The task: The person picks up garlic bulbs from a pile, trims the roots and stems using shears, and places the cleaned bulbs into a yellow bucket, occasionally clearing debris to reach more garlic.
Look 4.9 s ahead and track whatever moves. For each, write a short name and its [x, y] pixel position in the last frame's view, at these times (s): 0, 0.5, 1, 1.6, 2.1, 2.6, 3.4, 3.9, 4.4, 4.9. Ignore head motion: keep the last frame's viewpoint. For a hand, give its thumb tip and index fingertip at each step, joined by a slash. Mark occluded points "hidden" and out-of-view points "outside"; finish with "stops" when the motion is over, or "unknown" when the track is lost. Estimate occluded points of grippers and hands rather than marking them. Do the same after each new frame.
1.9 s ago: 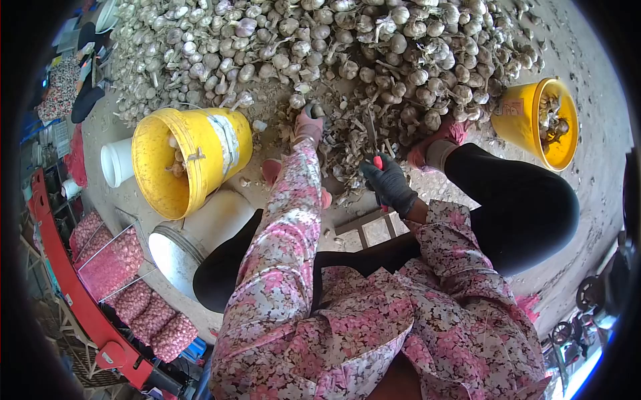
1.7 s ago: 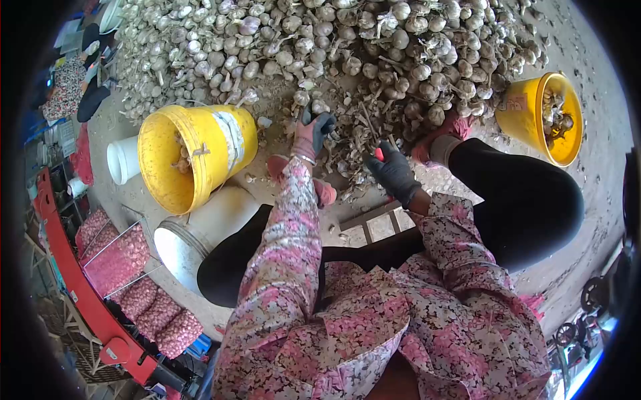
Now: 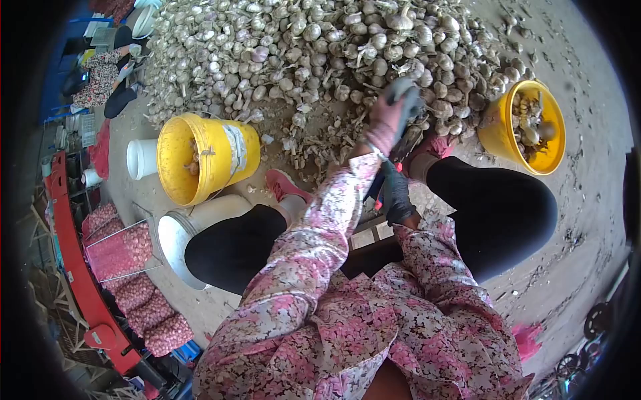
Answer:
red-handled shears: [398, 160] [361, 158] [344, 166] [356, 187] [334, 194] [368, 180] [378, 169] [402, 189] [414, 187] [411, 179]
garlic bulb: [306, 97] [298, 112] [315, 155] [301, 188] [294, 198] [183, 184] hidden hidden hidden hidden
garlic scraps: hidden hidden hidden hidden hidden hidden hidden [392, 158] [397, 126] [475, 79]
left hand: [409, 91]/[404, 82] [306, 122]/[293, 116] [330, 162]/[320, 145] [316, 189]/[308, 166] [300, 186]/[312, 178] [204, 175]/[210, 160] [324, 161]/[310, 155] [387, 174]/[393, 161] [396, 135]/[395, 118] [475, 85]/[473, 69]
right hand: [384, 164]/[375, 168] [348, 165]/[350, 167] [349, 179]/[358, 152] [354, 190]/[360, 187] [321, 207]/[326, 198] [347, 186]/[348, 198] [362, 168]/[359, 175] [388, 183]/[379, 187] [401, 181]/[394, 182] [395, 169]/[382, 163]

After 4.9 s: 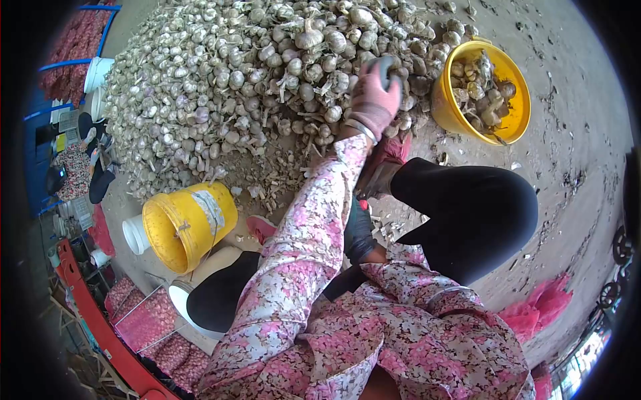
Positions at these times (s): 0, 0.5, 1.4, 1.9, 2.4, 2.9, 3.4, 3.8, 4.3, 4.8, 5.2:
red-handled shears: [365, 198] [362, 184] [295, 227] [320, 213] [303, 230] [298, 217] [305, 209] [303, 194] [294, 187] [298, 219] [309, 201]
garlic bulb: hidden [319, 95] [264, 226] [286, 215] [273, 231] [273, 236] [162, 253] hidden hidden hidden hidden
garlic bulb: hidden hidden hidden hidden hidden hidden hidden [235, 122] [249, 167] [263, 213] [213, 227]
left hand: [396, 80]/[389, 62] [323, 106]/[314, 84] [277, 234]/[260, 219] [288, 224]/[278, 210] [278, 241]/[272, 224] [281, 243]/[279, 222] [173, 246]/[171, 234] [247, 123]/[238, 116] [246, 174]/[249, 162] [266, 222]/[258, 205] [208, 239]/[205, 220]
right hand: [345, 195]/[332, 192] [341, 186]/[340, 181] [303, 236]/[302, 218] [320, 217]/[323, 211] [297, 244]/[302, 228] [283, 236]/[288, 238] [296, 225]/[298, 225] [295, 207]/[296, 209] [294, 203]/[301, 177] [302, 230]/[303, 218] [299, 211]/[303, 220]

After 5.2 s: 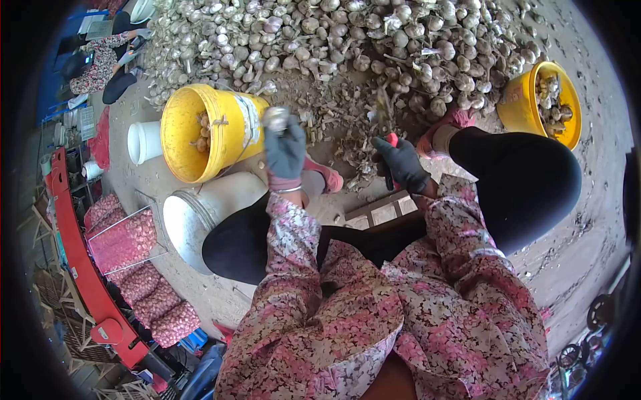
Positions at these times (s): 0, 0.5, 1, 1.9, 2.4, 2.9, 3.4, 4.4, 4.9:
red-handled shears: [391, 130] [406, 113] [389, 118] [371, 148] [362, 155] [372, 163] [389, 132] [391, 129] [363, 150]
garlic bulb: hidden [367, 64] [353, 77] [327, 131] [330, 136] [356, 143] [193, 132] hidden hidden
garlic bulb: hidden hidden hidden [362, 67] [362, 67] [362, 67] [362, 67] [351, 111] [331, 128]
left hand: [264, 131]/[268, 108] [379, 76]/[371, 54] [347, 72]/[355, 72] [312, 132]/[321, 134] [340, 150]/[324, 132] [360, 155]/[348, 135] [313, 81]/[309, 76] [358, 118]/[353, 106] [320, 136]/[328, 120]
right hand: [378, 136]/[374, 149] [389, 114]/[377, 124] [380, 128]/[389, 123] [357, 166]/[362, 171] [369, 171]/[376, 138] [372, 163]/[376, 160] [371, 140]/[370, 146] [374, 144]/[377, 141] [362, 169]/[373, 139]

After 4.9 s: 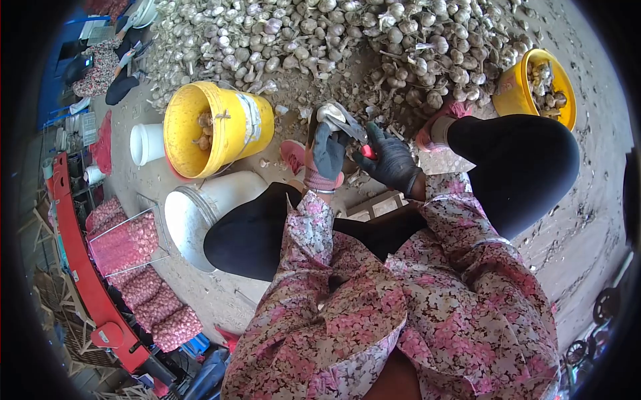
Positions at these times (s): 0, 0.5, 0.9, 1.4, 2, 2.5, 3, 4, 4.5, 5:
red-handled shears: [362, 138] [367, 138] [366, 127] [373, 121] [369, 120] [377, 143] [368, 133] [368, 106] [367, 142] [361, 144]
garlic bulb: [330, 116] [337, 120] [210, 115] hidden hidden hidden hidden hidden hidden hidden
garlic bulb: hidden hidden [281, 49] [300, 50] [340, 107] [316, 122] [321, 116] hidden hidden hidden
large garlic bulb: hidden hidden hidden hidden hidden hidden hidden [312, 80] [336, 125] [351, 146]
left hand: [319, 123]/[327, 109] [328, 127]/[329, 112] [211, 142]/[223, 106] [308, 56]/[294, 53] [343, 123]/[335, 110] [323, 126]/[319, 114] [322, 125]/[328, 115] [316, 89]/[313, 81] [344, 142]/[328, 116] [348, 160]/[354, 150]
right hand: [361, 156]/[371, 127] [365, 148]/[370, 145] [351, 137]/[353, 145] [361, 127]/[363, 133] [374, 134]/[380, 110] [369, 154]/[378, 153] [355, 145]/[360, 155] [362, 117]/[377, 95] [369, 154]/[375, 138] [369, 146]/[373, 142]

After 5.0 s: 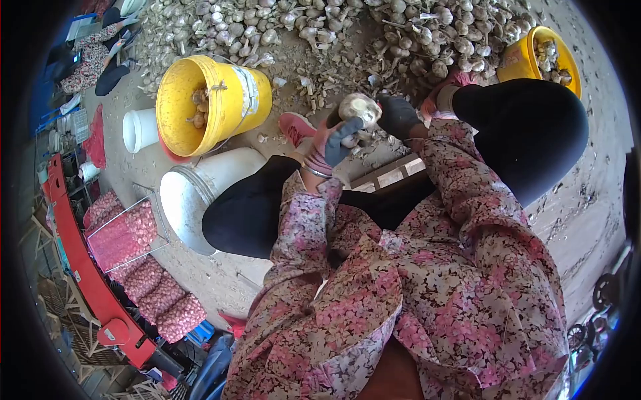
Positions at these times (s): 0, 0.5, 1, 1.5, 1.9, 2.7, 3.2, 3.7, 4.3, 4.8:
red-handled shears: [368, 109] [362, 111] [386, 100] [381, 90] [372, 74] [372, 114] [365, 111] [381, 94] [387, 83] [378, 77]
large garlic bulb: [359, 110] [323, 87] [171, 93] hidden hidden hidden hidden hidden hidden hidden
garlic bulb: hidden hidden hidden [311, 30] [314, 52] [340, 105] [314, 86] [203, 78] hidden hidden
garlic bulb: hidden hidden hidden hidden [327, 40] [327, 40] [327, 40] [327, 40] [324, 36] [341, 60]
left hand: [357, 124]/[362, 115] [311, 103]/[337, 97] [188, 105]/[195, 76] [314, 25]/[313, 31] [320, 57]/[316, 51] [350, 115]/[339, 102] [306, 94]/[312, 80] [217, 91]/[230, 64] [330, 42]/[323, 33] [344, 72]/[337, 57]
right hand: [376, 113]/[379, 109] [349, 123]/[350, 119] [370, 100]/[367, 112] [367, 94]/[365, 106] [369, 86]/[378, 64] [381, 125]/[383, 115] [354, 120]/[358, 121] [365, 101]/[365, 109] [376, 84]/[374, 91] [380, 88]/[388, 65]

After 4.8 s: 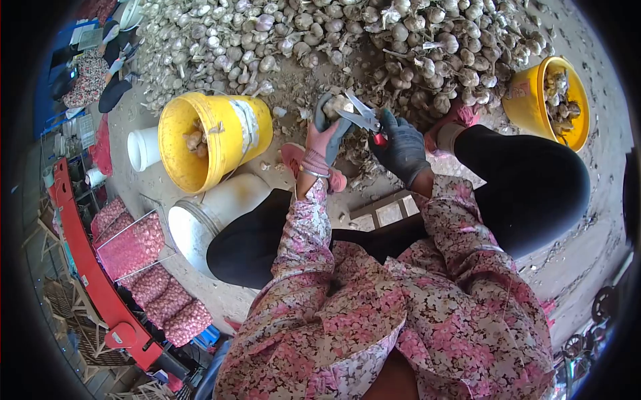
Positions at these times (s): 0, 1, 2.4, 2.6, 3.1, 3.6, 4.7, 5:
red-handled shears: [375, 126] [365, 159] [387, 123] [388, 132] [371, 158] [375, 137] [388, 129] [392, 126]
garlic bulb: [338, 106] [333, 137] hidden hidden hidden hidden hidden hidden
garlic bulb: hidden hidden [352, 109] [331, 113] [339, 136] [271, 128] hidden hidden
left hand: [341, 119]/[334, 100] [329, 151]/[333, 132] [360, 115]/[344, 99] [329, 120]/[332, 111] [342, 147]/[341, 129] [256, 135]/[266, 118] [338, 62]/[318, 59] [366, 59]/[352, 53]
right hand: [376, 139]/[385, 113] [353, 173]/[355, 169] [374, 135]/[379, 130] [376, 144]/[379, 138] [370, 174]/[377, 152] [363, 148]/[366, 154] [372, 133]/[375, 139] [377, 131]/[380, 136]

